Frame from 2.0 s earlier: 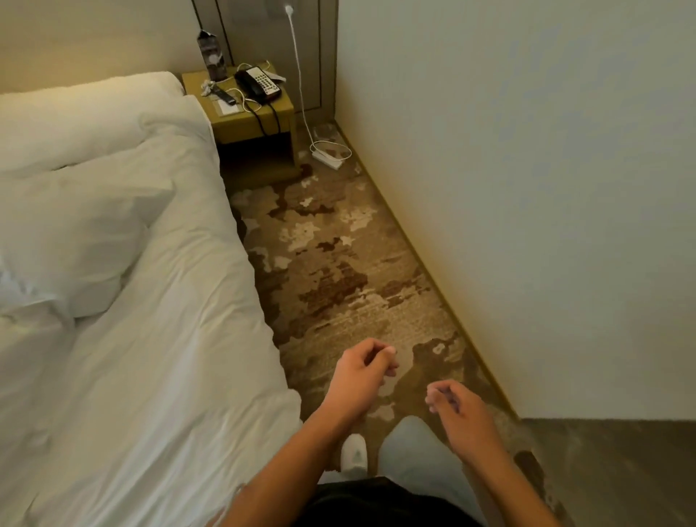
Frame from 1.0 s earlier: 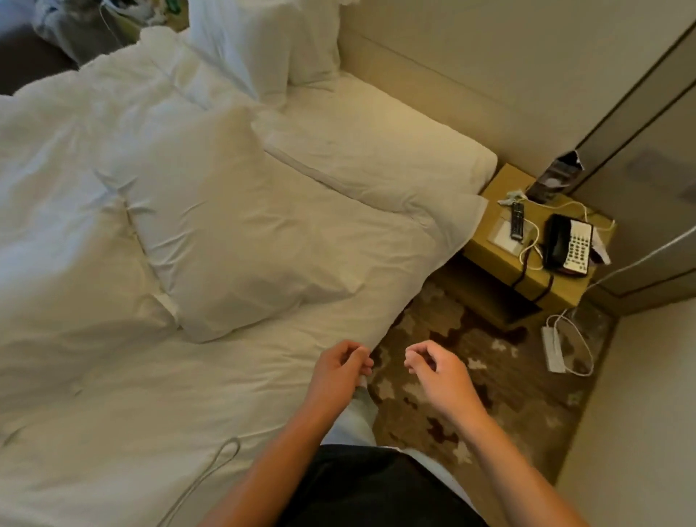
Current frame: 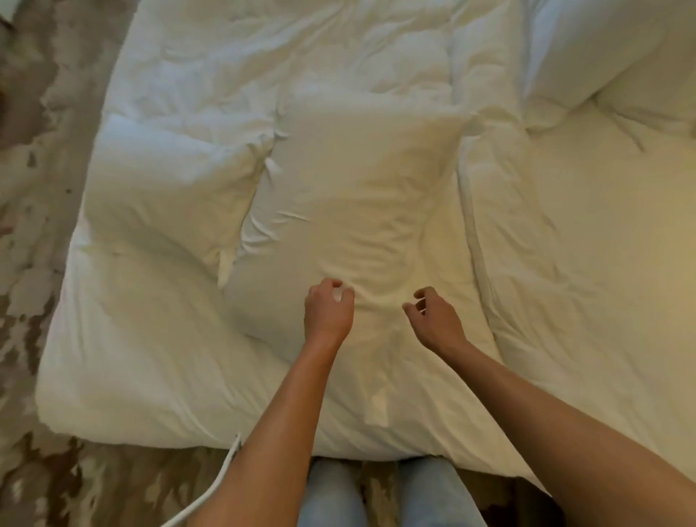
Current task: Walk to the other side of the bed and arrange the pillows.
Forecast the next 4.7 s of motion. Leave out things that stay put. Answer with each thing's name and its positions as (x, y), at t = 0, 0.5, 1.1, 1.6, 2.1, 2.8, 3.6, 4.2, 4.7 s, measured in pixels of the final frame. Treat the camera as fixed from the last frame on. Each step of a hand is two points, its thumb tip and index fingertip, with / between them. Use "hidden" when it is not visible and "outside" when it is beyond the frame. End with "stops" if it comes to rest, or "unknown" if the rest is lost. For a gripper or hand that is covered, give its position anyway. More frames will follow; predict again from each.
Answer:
large white pillow: (348, 228) (351, 225) (345, 229) (409, 311) (481, 404) (487, 420) (466, 405) (456, 401) (459, 415)
left hand: (348, 289)/(342, 286) (334, 303)/(323, 277) (335, 311)/(327, 279) (401, 266)/(389, 228) (499, 342)/(496, 333) (499, 332)/(488, 334) (472, 309)/(450, 308) (436, 292)/(419, 299) (445, 296)/(424, 305)
right hand: (405, 303)/(417, 298) (364, 276)/(403, 274) (391, 275)/(392, 283) (461, 264)/(471, 299) (598, 458)/(594, 457) (674, 524)/outside outside outside outside

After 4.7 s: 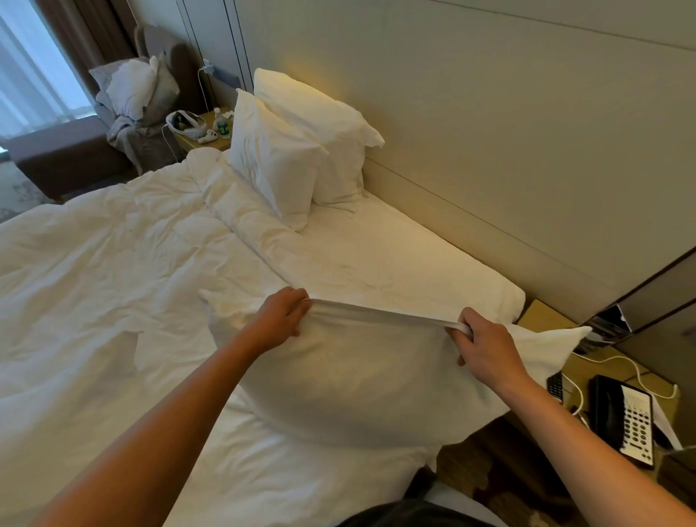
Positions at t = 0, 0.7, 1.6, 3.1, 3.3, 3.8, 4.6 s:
large white pillow: (375, 372) (373, 372) (456, 267) (452, 274) (448, 270) (447, 268) (437, 234)
left hand: (309, 301)/(304, 315) (292, 305)/(292, 321) (446, 172)/(446, 180) (426, 179)/(424, 180) (421, 170)/(418, 174) (414, 167)/(414, 174) (409, 115)/(409, 124)
right hand: (450, 327)/(459, 335) (448, 318)/(448, 336) (598, 184)/(597, 203) (536, 204)/(534, 214) (538, 202)/(535, 212) (538, 201)/(536, 213) (521, 162)/(518, 169)

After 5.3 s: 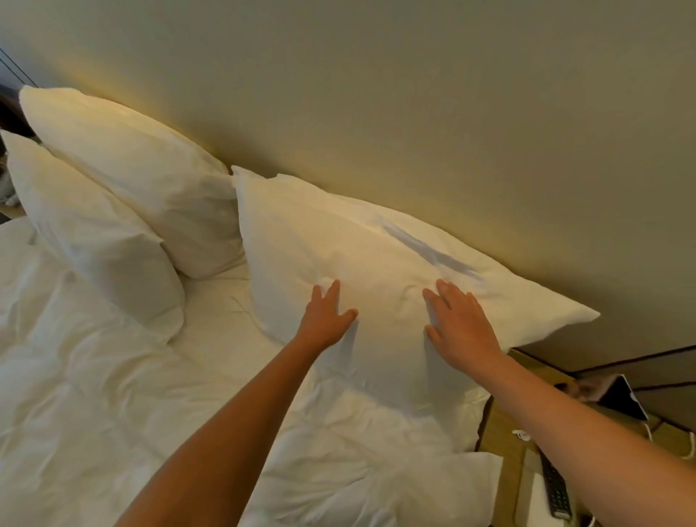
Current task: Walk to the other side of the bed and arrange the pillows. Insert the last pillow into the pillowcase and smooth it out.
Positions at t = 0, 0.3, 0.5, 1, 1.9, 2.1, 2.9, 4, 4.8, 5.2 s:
left hand: (356, 309)/(334, 281) (371, 327)/(357, 307) (375, 354)/(363, 344) outside outside outside outside outside outside outside
right hand: (426, 322)/(428, 289) (434, 332)/(434, 298) (448, 361)/(441, 323) (419, 525)/(397, 477) outside outside outside outside outside outside

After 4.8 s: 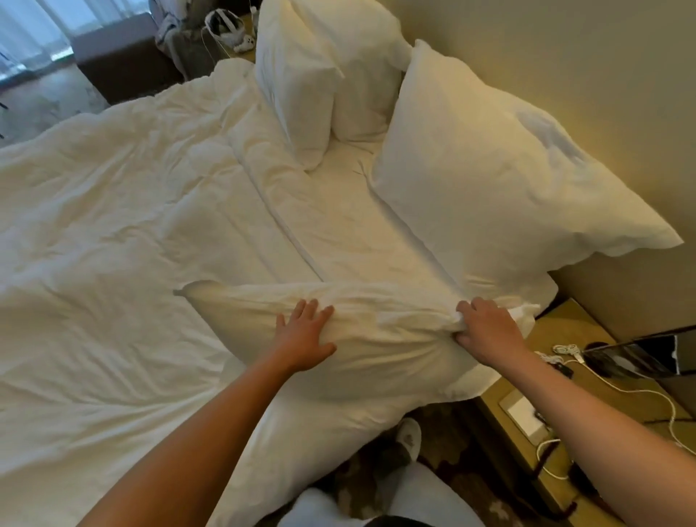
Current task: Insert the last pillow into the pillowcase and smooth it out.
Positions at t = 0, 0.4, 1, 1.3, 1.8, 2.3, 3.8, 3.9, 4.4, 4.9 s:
smaller white pillow: (364, 337) (356, 342) (357, 344) (352, 336) (350, 331) (347, 336) (390, 246) (392, 235) (410, 227) (398, 241)
left hand: (335, 345)/(329, 304) (331, 339)/(325, 315) (313, 309)/(306, 304) (288, 287)/(287, 297) (290, 287)/(291, 286) (268, 282)/(273, 294) (331, 134)/(336, 145) (342, 112)/(346, 123) (383, 195)/(379, 169) (375, 226)/(368, 203)
right hand: (452, 335)/(459, 314) (377, 324)/(392, 291) (390, 313)/(405, 317) (409, 298)/(412, 299) (405, 284)/(411, 297) (398, 305)/(407, 316) (448, 220)/(447, 236) (457, 200)/(454, 219) (446, 208)/(462, 197) (396, 202)/(422, 199)

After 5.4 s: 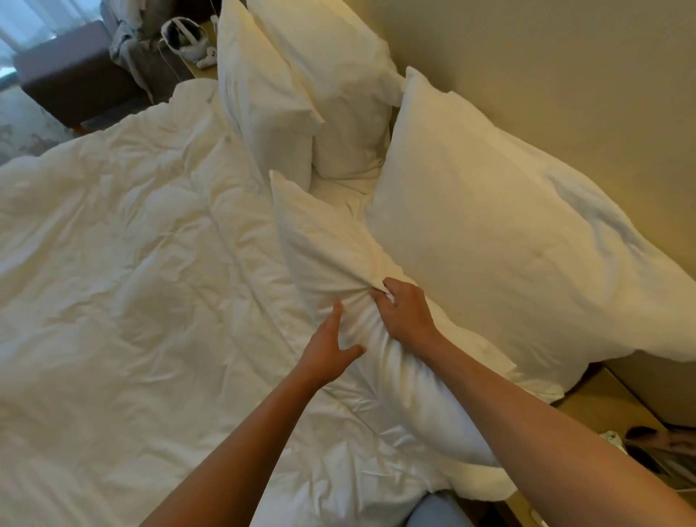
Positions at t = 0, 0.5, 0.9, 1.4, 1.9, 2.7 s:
smaller white pillow: (381, 326) (406, 299) (409, 301) (424, 312) stops
left hand: (366, 346)/(335, 299) (416, 340)/(389, 297) (428, 364)/(400, 322) (451, 391)/(422, 343) (455, 390)/(425, 342) (456, 385)/(425, 352)
right hand: (375, 289)/(387, 306) (437, 289)/(462, 268) (460, 324)/(472, 327) (497, 334)/(509, 342) (506, 345)/(513, 319) (489, 352)/(487, 321)

